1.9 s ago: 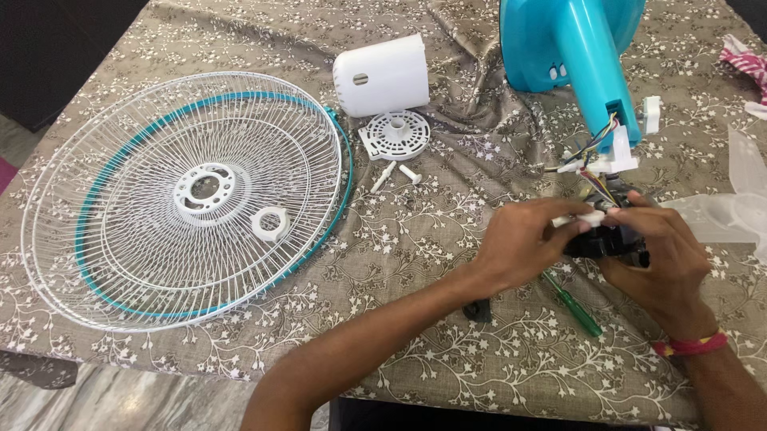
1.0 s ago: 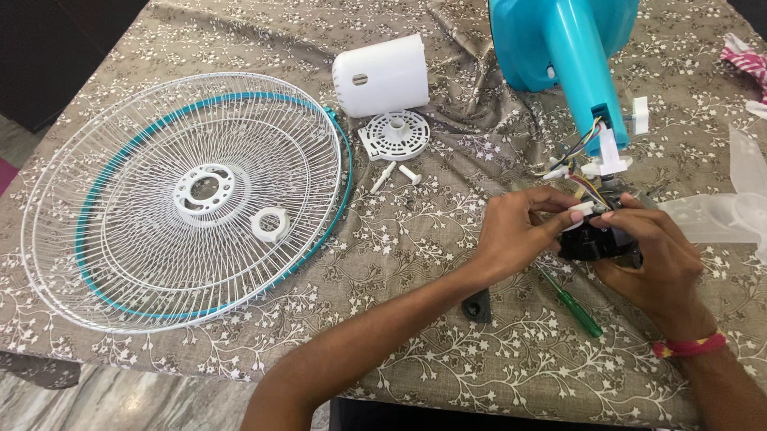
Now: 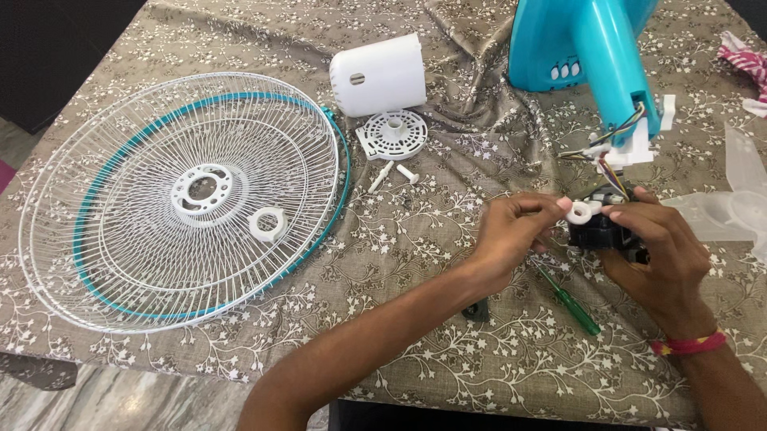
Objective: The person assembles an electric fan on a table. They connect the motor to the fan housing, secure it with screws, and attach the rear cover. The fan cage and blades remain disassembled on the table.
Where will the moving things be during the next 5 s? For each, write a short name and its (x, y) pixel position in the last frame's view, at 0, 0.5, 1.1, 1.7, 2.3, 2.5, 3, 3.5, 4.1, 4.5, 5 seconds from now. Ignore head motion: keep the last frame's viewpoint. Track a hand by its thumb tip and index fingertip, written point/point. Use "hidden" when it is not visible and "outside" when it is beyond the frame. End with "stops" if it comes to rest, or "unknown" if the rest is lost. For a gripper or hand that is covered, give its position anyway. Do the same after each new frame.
teal fan base with neck: (592, 54) (587, 54) (564, 51) (496, 60) (467, 65) stops
black and grey fan motor: (609, 225) (605, 224) (589, 223) (568, 224) (552, 230) (540, 212) stops
small white plastic gear: (579, 212) (559, 197) (530, 205) (398, 174) (380, 172) (372, 170) (372, 172) (376, 167) (393, 175) (395, 175) (406, 183)
thin white plastic shaft: (380, 177) (380, 177) (380, 177) (380, 177) (380, 177) (380, 177) (396, 170) (411, 163) (412, 168) (410, 172) (413, 181)
left hand: (563, 208)/(566, 214) (548, 197)/(545, 190) (512, 196)/(519, 201) (407, 172)/(399, 161) (379, 184)/(378, 167) (371, 184)/(371, 163) (371, 189)/(370, 162) (380, 177)/(375, 154) (398, 185)/(391, 165) (403, 187)/(395, 163) (412, 192)/(404, 169)
right hand: (593, 233)/(614, 212) (598, 241)/(608, 224) (586, 238)/(576, 222) (566, 255)/(554, 234) (530, 224)/(526, 210) (450, 193)/(442, 182) (389, 181)/(377, 163) (428, 163)/(420, 147) (432, 164)/(435, 151) (432, 168)/(432, 157) (419, 182)/(419, 170)

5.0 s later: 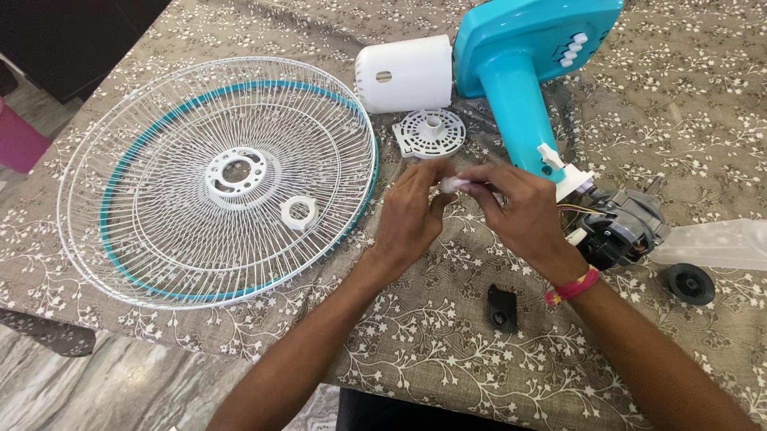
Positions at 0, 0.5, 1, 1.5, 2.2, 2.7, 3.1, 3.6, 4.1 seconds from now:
black and grey fan motor: (623, 227) (623, 227) (623, 227) (623, 227) (623, 227) (623, 227) (623, 227) (623, 227) (640, 236)
small white plastic gear: (448, 184) (456, 187) (468, 180) (466, 177) hidden hidden hidden (410, 184) (410, 184)
thin white plastic shaft: (461, 183) (460, 188) (459, 183) (456, 178) (463, 171) (432, 185) stops
left hand: (453, 194)/(447, 169) (463, 199)/(455, 161) (469, 198)/(449, 157) (457, 185)/(448, 172) (402, 194)/(410, 165) (393, 200)/(411, 163) (409, 182)/(424, 160) (459, 199)/(457, 194) (480, 232)/(470, 231)
right hand: (464, 184)/(466, 173) (466, 175)/(480, 189) (487, 161)/(479, 195) (485, 163)/(480, 191) (484, 175)/(481, 165) (449, 200)/(443, 186) (532, 162)/(532, 149) (609, 176)/(605, 162) (623, 181)/(604, 188)

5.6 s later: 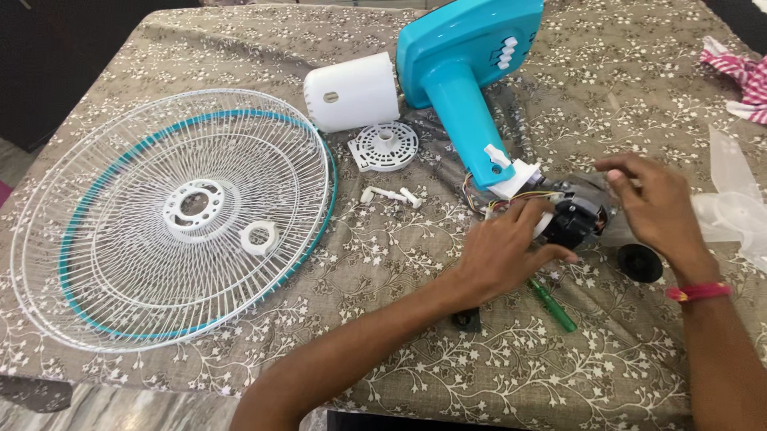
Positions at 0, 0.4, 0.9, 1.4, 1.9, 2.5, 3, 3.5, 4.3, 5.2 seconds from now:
teal fan base with neck: (458, 77) (458, 75) (467, 73) (467, 79) (472, 68) stops
black and grey fan motor: (579, 212) (595, 202) (613, 195) (602, 210) (603, 207) (603, 207) (603, 207) (611, 206) stops
green-handled screwdriver: (549, 302) (549, 302) (549, 302) (549, 302) (549, 302) (570, 262) (621, 272) (618, 265) (609, 257) (611, 256)
left hand: (575, 263)/(545, 211) (603, 248)/(561, 192) (619, 236)/(583, 193) (560, 245)/(563, 216) (499, 184)/(517, 165) (530, 215)/(526, 190) (563, 248)/(567, 197) (581, 256)/(594, 195) (580, 248)/(594, 191) (577, 249)/(593, 193)
right hand: (612, 171)/(598, 166) (637, 158)/(620, 167) (664, 156)/(643, 164) (647, 186)/(642, 178) (550, 284)/(562, 288) (578, 275)/(571, 278) (607, 257)/(622, 254) (608, 250)/(623, 249) (598, 247)/(609, 230) (598, 245)/(607, 231)

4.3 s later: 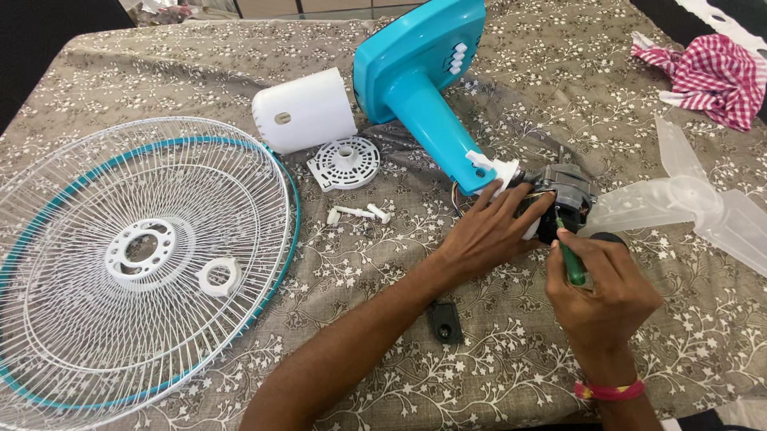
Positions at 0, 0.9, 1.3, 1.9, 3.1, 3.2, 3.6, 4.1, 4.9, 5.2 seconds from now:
green-handled screwdriver: (569, 255) (570, 254) (570, 256) (569, 256) (613, 241) (610, 244) (616, 244) (610, 237) (484, 234) (484, 223)
left hand: (543, 247)/(548, 191) (540, 248)/(548, 193) (541, 247)/(549, 193) (543, 248)/(549, 194) (536, 252)/(528, 178) (525, 248)/(527, 177) (503, 250)/(531, 186) (497, 244)/(508, 224) (490, 200)/(501, 211) (481, 231)/(480, 222)
right hand: (558, 246)/(566, 229) (557, 245)/(564, 231) (556, 239)/(567, 229) (548, 237)/(560, 236) (591, 241)/(598, 235) (591, 247)/(598, 237) (588, 229)/(606, 205) (602, 241)/(618, 226) (530, 225)/(537, 217) (530, 248)/(550, 175)

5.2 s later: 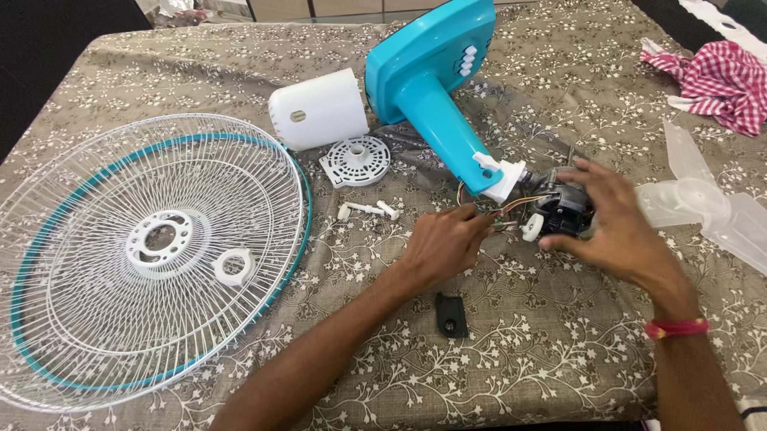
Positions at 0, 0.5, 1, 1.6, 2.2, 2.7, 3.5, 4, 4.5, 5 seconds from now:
black and grey fan motor: (566, 207) (569, 212) (566, 212) (565, 213) (564, 214) (568, 216) (573, 218) stops
green-handled screwdriver: (494, 223) (498, 222) (488, 216) (488, 215) (490, 216) (491, 218) (500, 229) (503, 230) (508, 233) (502, 231)
left hand: (491, 231)/(490, 222) (498, 225)/(501, 217) (485, 221)/(492, 213) (492, 222)/(494, 212) (495, 220)/(481, 208) (482, 218)/(482, 211) (480, 234)/(491, 226) (485, 229)/(494, 222) (500, 226)/(493, 223) (495, 226)/(482, 226)
right hand: (539, 249)/(562, 177) (540, 253)/(560, 175) (540, 256)/(558, 176) (539, 255)/(557, 178) (540, 256)/(557, 178) (543, 260)/(558, 180) (548, 268)/(555, 184) stops

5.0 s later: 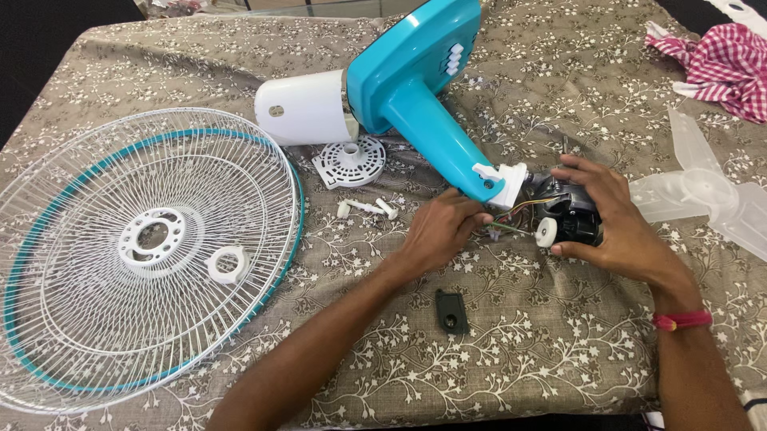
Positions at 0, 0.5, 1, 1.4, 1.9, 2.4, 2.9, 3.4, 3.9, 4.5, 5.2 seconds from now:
green-handled screwdriver: (496, 225) (486, 225) (485, 226) (497, 227) (492, 225) (479, 219) (476, 284) (477, 289) (477, 293) (470, 291) (337, 287)
left hand: (489, 220)/(476, 221) (490, 234)/(481, 218) (494, 237)/(481, 216) (496, 222)/(483, 219) (491, 236)/(479, 220) (483, 205)/(470, 208) (521, 241)/(528, 225) (520, 238)/(517, 235) (526, 237)/(515, 233) (514, 238)/(502, 240) (350, 234)/(351, 231)

